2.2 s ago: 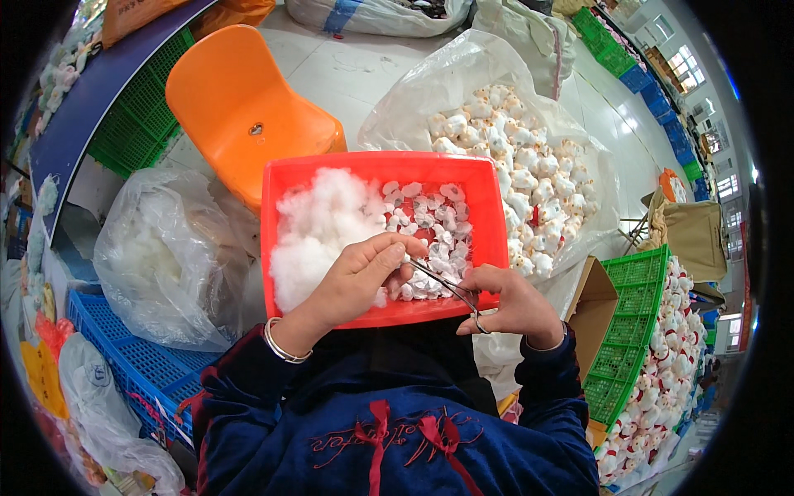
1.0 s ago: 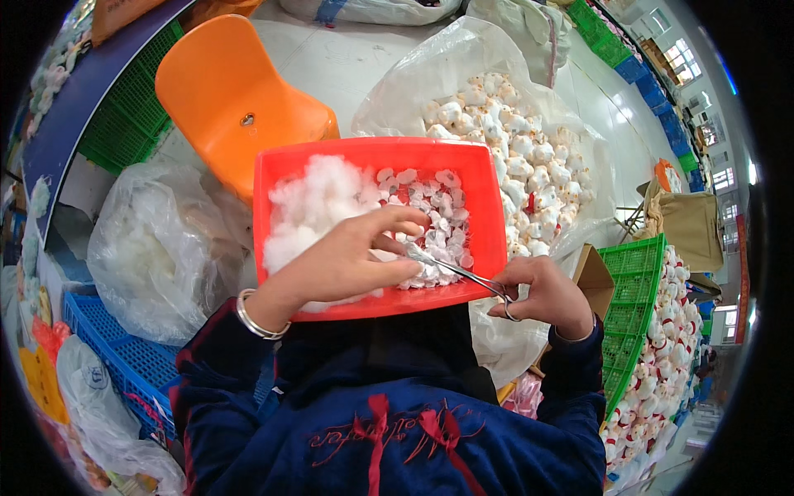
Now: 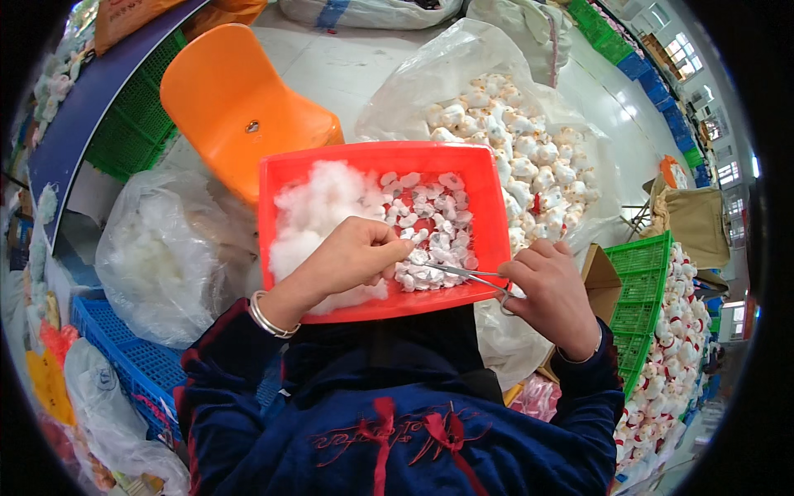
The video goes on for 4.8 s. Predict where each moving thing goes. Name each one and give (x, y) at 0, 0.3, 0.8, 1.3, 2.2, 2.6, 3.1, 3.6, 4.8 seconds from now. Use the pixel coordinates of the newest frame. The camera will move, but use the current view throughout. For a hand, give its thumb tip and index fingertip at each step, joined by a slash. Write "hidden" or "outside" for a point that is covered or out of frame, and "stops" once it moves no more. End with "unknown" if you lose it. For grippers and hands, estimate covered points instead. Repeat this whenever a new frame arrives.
metal forceps: (474, 277) (461, 286) (456, 275) (451, 276) (452, 285) (457, 298) (458, 296) (457, 288) (463, 289)
small white fabric piece: (416, 255) (399, 254) (410, 244) (413, 243) (415, 255) (414, 279) (411, 278) (409, 262) (415, 274)
left hand: (410, 246)/(396, 267) (401, 238)/(400, 245) (403, 237)/(406, 242) (404, 238)/(409, 243) (405, 250)/(413, 252) (402, 276)/(408, 279) (397, 276)/(404, 272) (411, 268)/(413, 270) (411, 282)/(413, 278)
right hand: (505, 298)/(504, 276) (488, 317)/(492, 282) (474, 314)/(476, 286) (458, 321)/(470, 295) (457, 334)/(459, 292) (469, 344)/(457, 305) (461, 333)/(466, 310) (464, 322)/(475, 306) (483, 314)/(494, 302)

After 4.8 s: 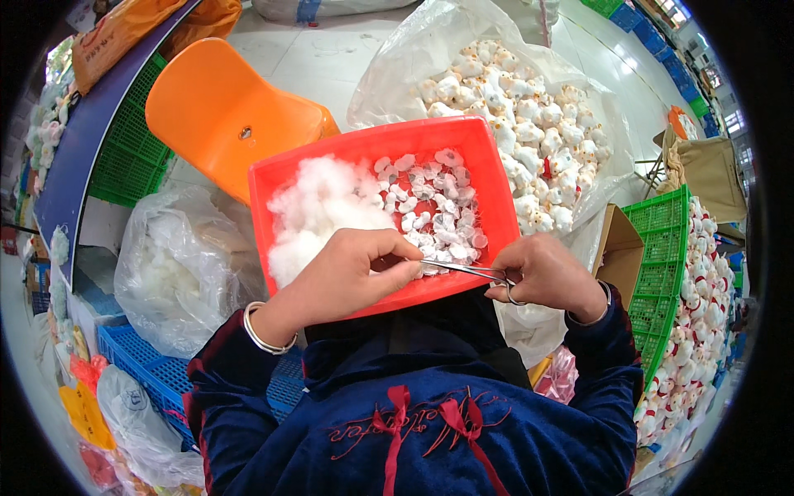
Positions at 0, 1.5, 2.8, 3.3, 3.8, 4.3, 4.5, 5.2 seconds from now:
metal forceps: (471, 270) (475, 256) (429, 259) (430, 258) (432, 258) (464, 232) (447, 189) (459, 204)
small white fabric piece: hidden (423, 224) (383, 218) (390, 218) (392, 223) (333, 200) (342, 216) (357, 237)
clump of white cotton stuffing: (325, 181) (325, 181) (325, 181) (325, 181) (325, 181) (325, 181) (325, 181) (349, 170)
left hand: (411, 270)/(414, 266) (363, 211)/(375, 198) (381, 226)/(379, 223) (389, 227)/(392, 216) (390, 227)/(397, 221) (339, 210)/(341, 197) (341, 224)/(344, 214) (355, 241)/(358, 239)
right hand: (494, 295)/(505, 280) (490, 298)/(509, 287) (430, 312)/(444, 284) (428, 307)/(445, 285) (436, 311)/(440, 275) (468, 277)/(475, 247) (470, 236)/(476, 202) (468, 261)/(454, 219)

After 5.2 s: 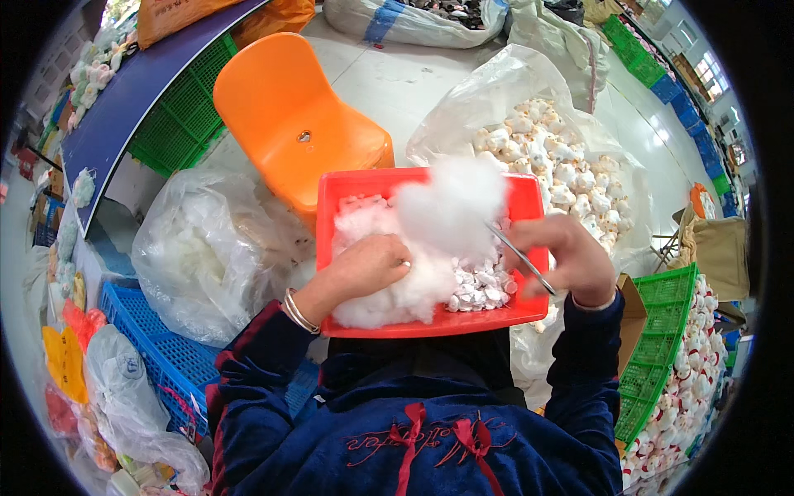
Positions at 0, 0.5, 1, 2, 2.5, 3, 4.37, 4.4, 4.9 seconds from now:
metal forceps: (517, 253) (473, 286) (466, 276) (500, 274) (500, 281) (504, 291) (500, 269) (499, 270) (484, 275)
small white fabric piece: (406, 263) (443, 215) (422, 200) (455, 238) (461, 248) (462, 257) (454, 246) (456, 249) (441, 254)
clump of white cotton stuffing: (452, 206) (435, 266) (441, 270) (473, 254) (476, 263) (480, 272) (469, 253) (470, 255) (458, 264)
left hand: (403, 266)/(405, 265) (424, 207)/(448, 205) (406, 190)/(425, 190) (454, 245)/(455, 240) (466, 256)/(467, 256) (468, 261)/(469, 259) (449, 246)/(453, 246) (452, 247)/(456, 248) (447, 256)/(452, 252)
right hand: (515, 302)/(510, 265) (472, 321)/(473, 298) (488, 316)/(490, 268) (512, 306)/(515, 283) (512, 314)/(511, 285) (510, 324)/(510, 291) (523, 300)/(521, 270) (522, 301)/(520, 272) (499, 325)/(503, 269)

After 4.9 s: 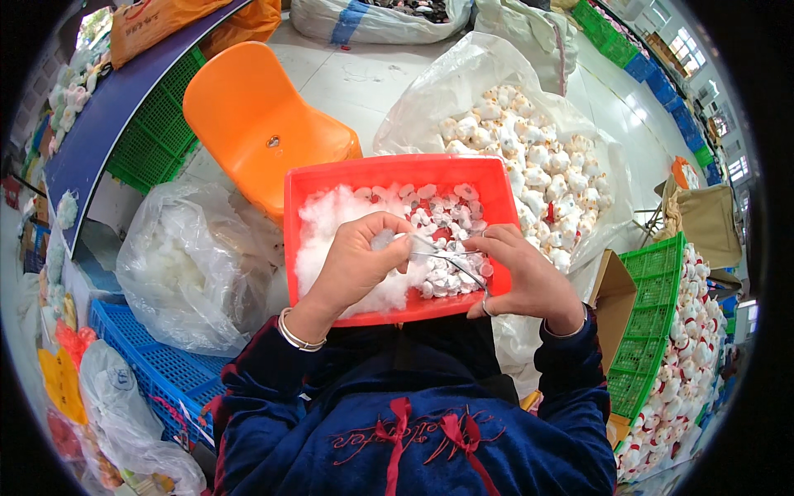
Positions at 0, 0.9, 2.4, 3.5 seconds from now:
metal forceps: (452, 258) (462, 253) (474, 287) (460, 261)
small white fabric piece: (403, 239) (420, 245) (387, 198) (417, 244)
clump of white cotton stuffing: (416, 246) (425, 244) (429, 275) (424, 250)
left hand: (409, 241)/(414, 237) (416, 232)/(418, 230) (371, 194)/(380, 190) (420, 241)/(422, 243)
right hand: (472, 307)/(470, 249) (489, 288)/(481, 256) (478, 321)/(474, 287) (487, 295)/(480, 259)

